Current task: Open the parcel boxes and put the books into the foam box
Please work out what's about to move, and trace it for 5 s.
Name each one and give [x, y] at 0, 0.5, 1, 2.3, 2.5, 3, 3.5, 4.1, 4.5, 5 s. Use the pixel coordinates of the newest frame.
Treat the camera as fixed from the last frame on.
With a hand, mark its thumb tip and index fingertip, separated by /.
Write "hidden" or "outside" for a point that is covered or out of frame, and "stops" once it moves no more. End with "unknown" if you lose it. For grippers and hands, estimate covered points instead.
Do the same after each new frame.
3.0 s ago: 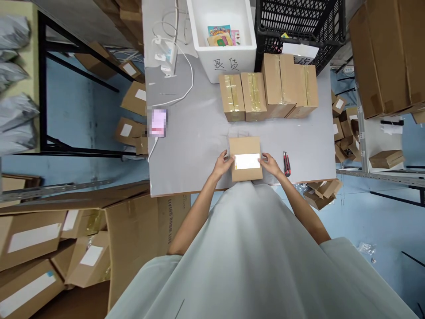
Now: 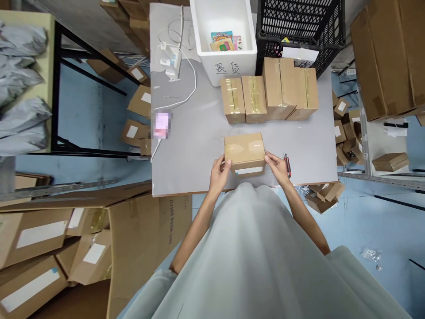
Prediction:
small cardboard parcel box: [244, 153] [245, 160] [235, 161] [245, 160] [246, 161] [245, 160] [246, 159] [247, 158] [246, 158] [229, 165]
red and black utility knife: [288, 165] [288, 165] [287, 164] [233, 161] [234, 161] [230, 161] [242, 160] [290, 156] [283, 165] [265, 167]
left hand: [229, 160]/[228, 153] [229, 171]/[228, 161] [215, 164]/[212, 159] [234, 165]/[230, 153] [234, 165]/[230, 153] [234, 166]/[230, 152] [234, 164]/[227, 152] [238, 163]/[228, 151] [260, 160]/[264, 143] [241, 168]/[241, 150]
right hand: [265, 157]/[261, 152] [258, 173]/[257, 162] [281, 166]/[286, 160] [239, 164]/[238, 157] [240, 163]/[237, 157] [236, 162]/[232, 161] [249, 160]/[246, 161] [288, 160]/[287, 154] [275, 166]/[274, 165] [258, 171]/[258, 166]

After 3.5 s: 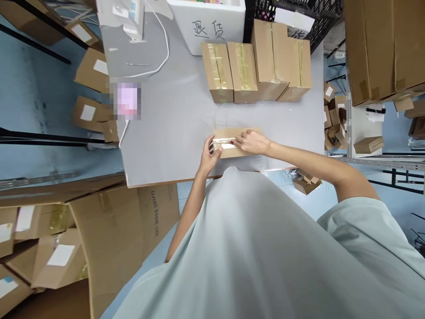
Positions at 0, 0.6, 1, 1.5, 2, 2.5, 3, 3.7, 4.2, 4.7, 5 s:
small cardboard parcel box: [236, 143] [237, 141] [236, 141] [217, 149] [213, 151] [213, 150] [216, 148] [215, 149] [215, 148] [218, 148] [219, 150]
red and black utility knife: [232, 141] [284, 138] [277, 147] [259, 150] [253, 148] [257, 153] [258, 153] [255, 143] [254, 144] [264, 153] [255, 151]
left hand: [223, 148]/[214, 135] [227, 146]/[215, 133] [251, 144]/[255, 126] [230, 152]/[229, 132] [225, 151]/[224, 134] [227, 151]/[226, 135] [227, 146]/[229, 144] [239, 155]/[230, 145] [238, 154]/[229, 145] [225, 142]/[222, 135] [192, 140]/[192, 146]
right hand: [240, 142]/[236, 144] [279, 143]/[279, 137] [267, 149]/[266, 149] [249, 155]/[249, 150] [245, 153]/[244, 147] [252, 159]/[248, 153] [253, 159]/[250, 152] [251, 149]/[245, 143] [249, 150]/[244, 145] [258, 159]/[259, 156] [239, 151]/[241, 152]

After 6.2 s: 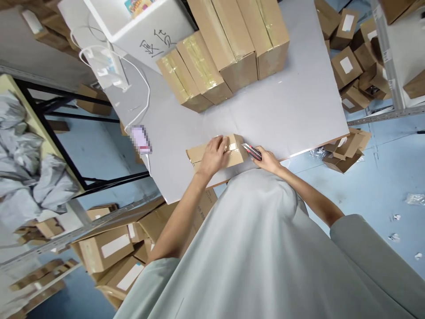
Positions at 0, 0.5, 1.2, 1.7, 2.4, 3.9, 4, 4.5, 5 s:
red and black utility knife: [253, 152] [249, 146] [247, 147] [260, 157] [251, 150] [247, 137] [241, 134] [240, 129] [250, 147]
left hand: [229, 152]/[228, 138] [229, 150]/[227, 139] [230, 150]/[228, 139] [220, 144]/[223, 137] [240, 160]/[236, 149] [185, 156]/[192, 160] [189, 156]/[196, 158] [198, 159]/[196, 147] [212, 166]/[203, 157]
right hand: [252, 158]/[251, 151] [249, 151]/[243, 141] [247, 150]/[241, 141] [261, 161]/[253, 152] [251, 154]/[244, 143] [238, 141]/[248, 146] [231, 141]/[244, 143] [231, 138]/[241, 138] [243, 150]/[246, 147]

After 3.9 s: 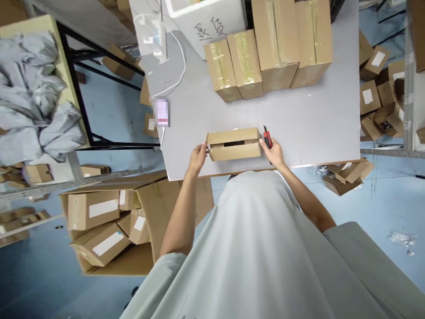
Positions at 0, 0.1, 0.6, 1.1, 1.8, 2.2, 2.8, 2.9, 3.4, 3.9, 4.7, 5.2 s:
small cardboard parcel box: [234, 144] [234, 144] [234, 138] [236, 141] [231, 129] [233, 138] [233, 139] [233, 140] [231, 140] [233, 140] [238, 133] [233, 137]
red and black utility knife: [268, 138] [263, 134] [265, 129] [267, 148] [263, 125] [243, 131] [218, 139] [218, 140] [215, 139] [212, 139] [273, 137] [265, 139]
left hand: [204, 140]/[208, 146] [209, 141]/[212, 145] [217, 146]/[217, 135] [225, 156]/[218, 145] [218, 141]/[210, 124] [214, 149]/[213, 141] [213, 145]/[212, 137] [212, 147]/[212, 137] [213, 149]/[214, 136] [214, 147]/[215, 136] [230, 138]/[227, 122] [245, 140]/[249, 120]
right hand: [259, 140]/[266, 146] [253, 138]/[263, 143] [254, 135]/[262, 137] [260, 149]/[262, 147] [252, 130]/[258, 128] unknown

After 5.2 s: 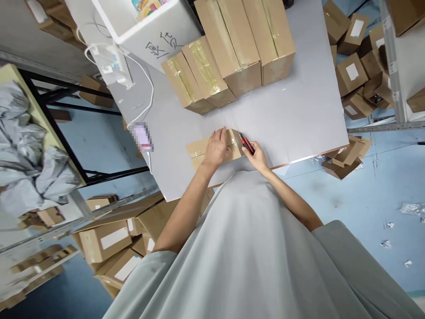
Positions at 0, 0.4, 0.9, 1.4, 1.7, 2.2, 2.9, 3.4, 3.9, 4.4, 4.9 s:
red and black utility knife: [247, 144] [249, 145] [247, 144] [247, 153] [249, 160] [241, 164] [159, 143] [240, 155] [239, 144] [236, 141] [241, 152]
left hand: [227, 149]/[227, 128] [229, 150]/[226, 132] [229, 149]/[228, 132] [231, 148]/[228, 132] [232, 149]/[230, 133] [221, 147]/[213, 134] [209, 167]/[194, 168] [222, 149]/[220, 128] [225, 148]/[219, 133] [226, 148]/[220, 132] [226, 149]/[223, 134]
right hand: [241, 147]/[245, 144] [245, 149]/[245, 143] [246, 147]/[245, 140] [250, 157]/[248, 149] [253, 164]/[251, 158] [236, 152]/[241, 157] [176, 145]/[183, 141] [236, 148]/[239, 150] [239, 147]/[241, 137] [238, 144]/[237, 134] [244, 155]/[243, 147]

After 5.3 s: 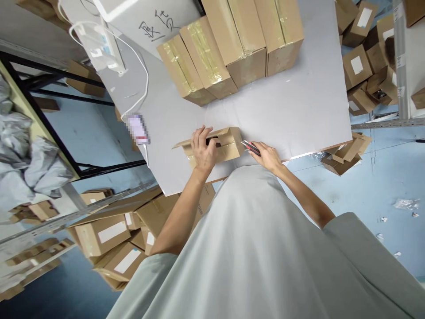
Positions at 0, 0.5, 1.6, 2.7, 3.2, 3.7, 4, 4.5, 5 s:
left hand: [216, 138]/[216, 131] [240, 159]/[232, 147] [237, 156]/[230, 143] [203, 168]/[192, 153] [202, 160]/[197, 151] [204, 165]/[198, 151] [206, 174]/[209, 171] [211, 169]/[214, 152] [195, 171]/[186, 160]
right hand: [250, 152]/[250, 143] [246, 149]/[246, 139] [247, 156]/[245, 146] [254, 135]/[255, 125] [229, 142]/[229, 124] [213, 116]/[221, 108] [220, 107]/[223, 101] [219, 137]/[222, 113] [244, 134]/[237, 130]

